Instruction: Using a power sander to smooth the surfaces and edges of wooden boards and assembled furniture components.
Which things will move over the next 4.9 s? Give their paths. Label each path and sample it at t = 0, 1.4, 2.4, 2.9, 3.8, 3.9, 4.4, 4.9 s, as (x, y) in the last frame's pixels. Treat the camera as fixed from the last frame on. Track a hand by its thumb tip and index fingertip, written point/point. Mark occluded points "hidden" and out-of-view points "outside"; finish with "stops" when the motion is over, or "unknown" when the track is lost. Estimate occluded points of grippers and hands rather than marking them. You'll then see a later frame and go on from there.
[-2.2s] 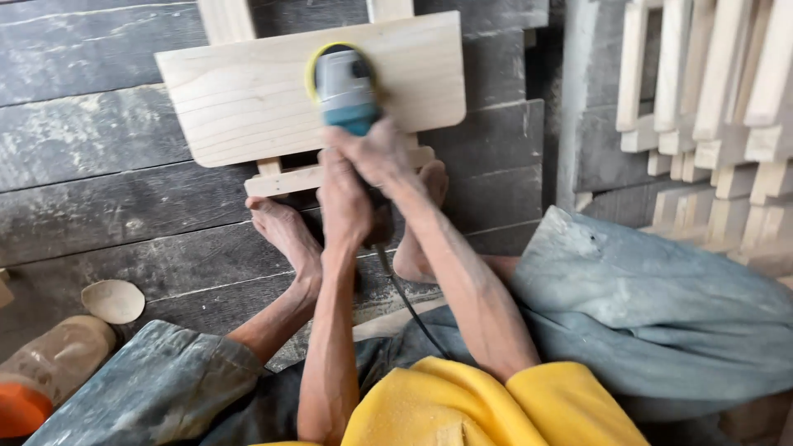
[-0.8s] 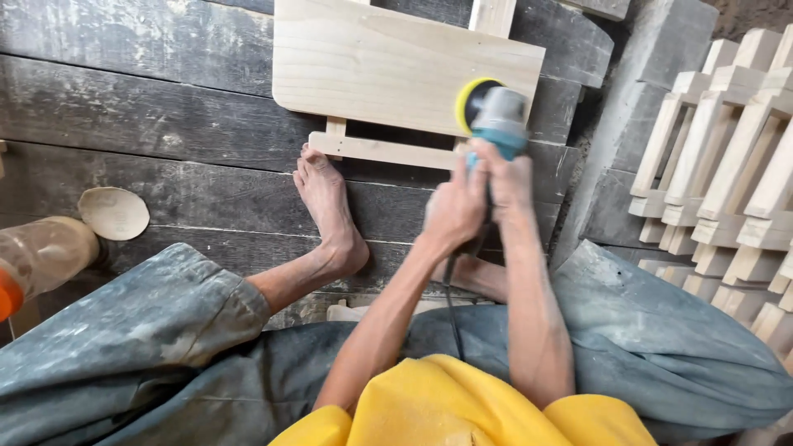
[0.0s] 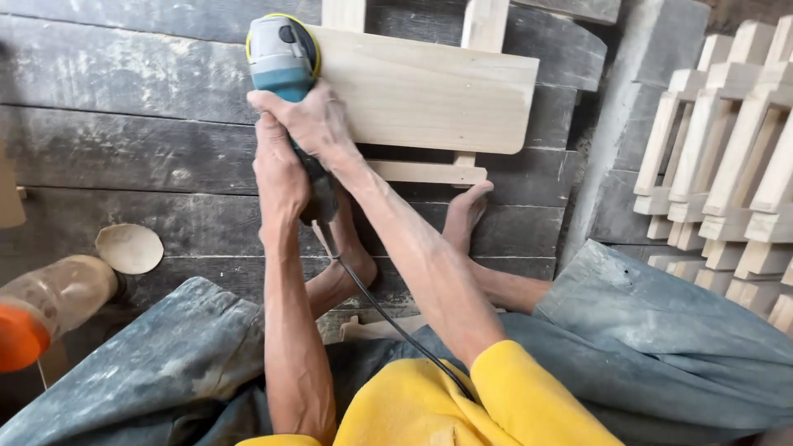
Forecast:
teal power sander with yellow pad: (291, 99) (637, 168) (508, 166) (315, 114) (535, 117) (505, 119) (295, 126) (297, 114)
folded light wooden stool: (403, 89) outside (396, 106) stops
left hand: (268, 116)/(290, 116) outside (470, 211)/(462, 175) (301, 130)/(311, 139) (505, 126)/(494, 131) (463, 120)/(458, 126) (274, 143)/(301, 146) (278, 124)/(301, 127)
right hand: (259, 96)/(285, 107) (673, 139)/(639, 143) (477, 136)/(498, 146) (278, 110)/(307, 121) (529, 97)/(532, 115) (496, 98)/(504, 115) (268, 115)/(302, 125) (268, 102)/(301, 111)

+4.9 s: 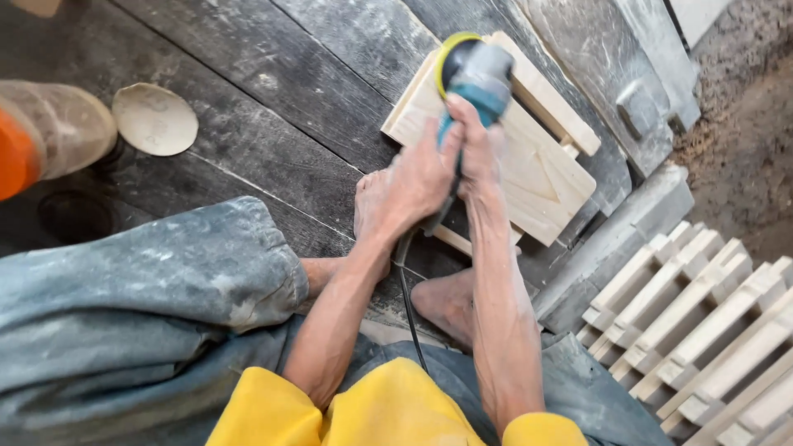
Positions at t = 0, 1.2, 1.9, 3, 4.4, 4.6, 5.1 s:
teal power sander with yellow pad: (463, 119) (540, 170) (603, 228) (587, 242) (583, 264) (538, 240) (452, 205)
left hand: (463, 125)/(449, 128) (538, 181)/(506, 172) (579, 227)/(555, 215) (553, 247)/(568, 228) (537, 259)/(531, 242) (495, 247)/(500, 229) (443, 227)/(427, 200)
right hand: (448, 93)/(456, 114) (527, 146)/(527, 164) (605, 210)/(590, 217) (582, 222)/(571, 237) (581, 250)/(568, 263) (532, 225)/(523, 236) (427, 195)/(441, 189)

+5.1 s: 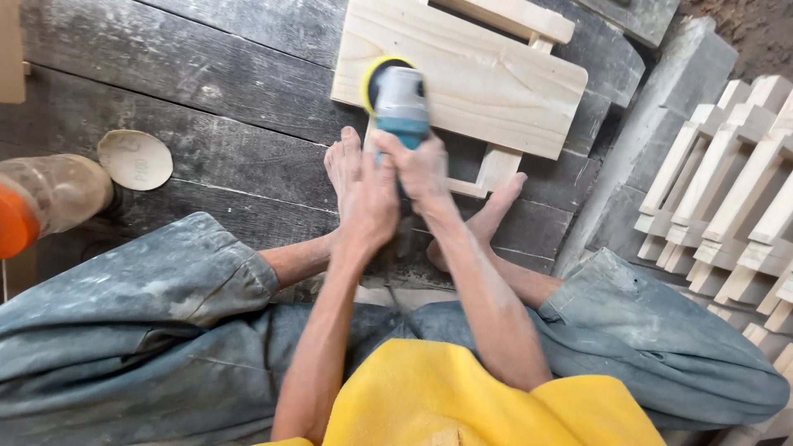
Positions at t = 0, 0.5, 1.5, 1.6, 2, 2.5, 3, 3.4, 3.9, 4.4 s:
teal power sander with yellow pad: (400, 136) (591, 159) (669, 220) (666, 219) (656, 226) (583, 206) (498, 174) (337, 134) (380, 149) (537, 182)
folded light wooden stool: (458, 74) (458, 74) (432, 19) (427, 9) (427, 8) (452, 88) (451, 78) stops
left hand: (388, 158)/(369, 139) (577, 165)/(558, 157) unknown
right hand: (371, 135)/(395, 128) (585, 139)/(580, 155) (704, 197)/(671, 195) (696, 200)/(661, 198) (687, 206)/(656, 202) (608, 188)/(572, 181) (484, 155)/(489, 169) (311, 120)/(330, 129) (353, 142)/(373, 149) (526, 166)/(530, 184)

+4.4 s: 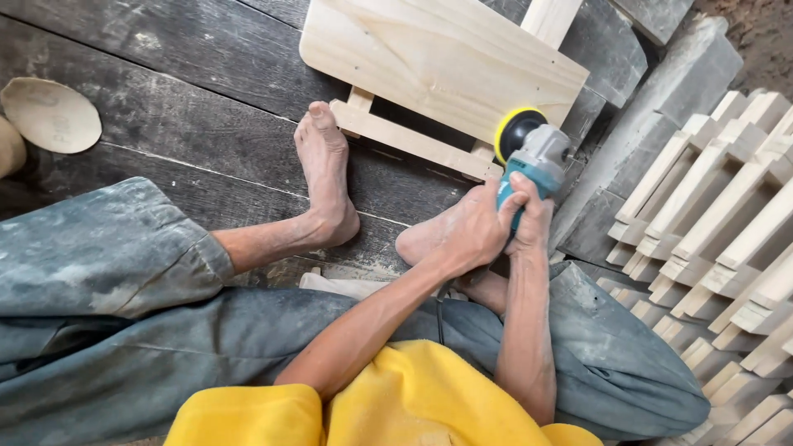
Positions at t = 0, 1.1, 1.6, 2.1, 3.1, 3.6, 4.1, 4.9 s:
teal power sander with yellow pad: (520, 186) (472, 147) (552, 160) (313, 59) (478, 75) (425, 51) (617, 163) (667, 335)
left hand: (526, 195)/(506, 195) (469, 154)/(456, 164) (526, 153)/(508, 156) (284, 62)/(308, 72) (469, 70)/(457, 83) (407, 37)/(419, 56) (624, 164)/(589, 160) (536, 378)/(561, 308)
right hand: (511, 168)/(513, 187) (447, 138)/(460, 136) (556, 140)/(548, 149) (261, 46)/(305, 41) (463, 53)/(465, 72) (391, 25)/(404, 53) (621, 130)/(606, 145) (716, 352)/(680, 287)

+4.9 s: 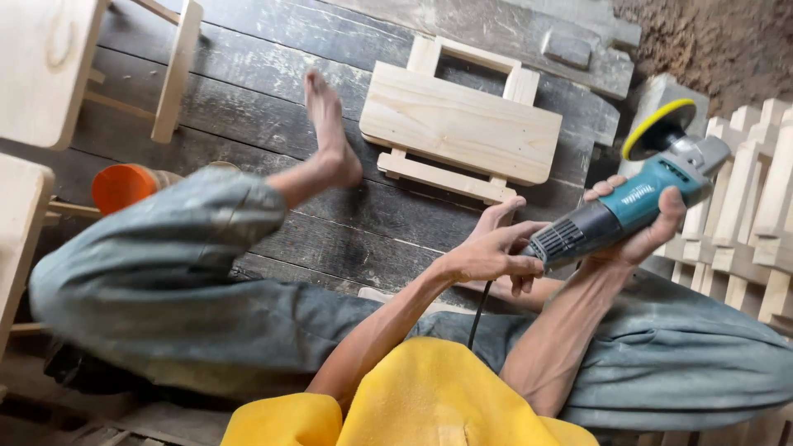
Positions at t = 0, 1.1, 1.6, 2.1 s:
teal power sander with yellow pad: (634, 202) (575, 198) (566, 207) (563, 199)
folded light wooden stool: (458, 125) (458, 125) (458, 125) (436, 137)
left hand: (542, 269)/(555, 221) (551, 266)/(525, 227) (535, 239)/(529, 203) (473, 79)/(473, 56)
right hand: (670, 194)/(636, 172) (567, 171)/(589, 196) (549, 198)/(559, 209) (552, 189)/(554, 197)

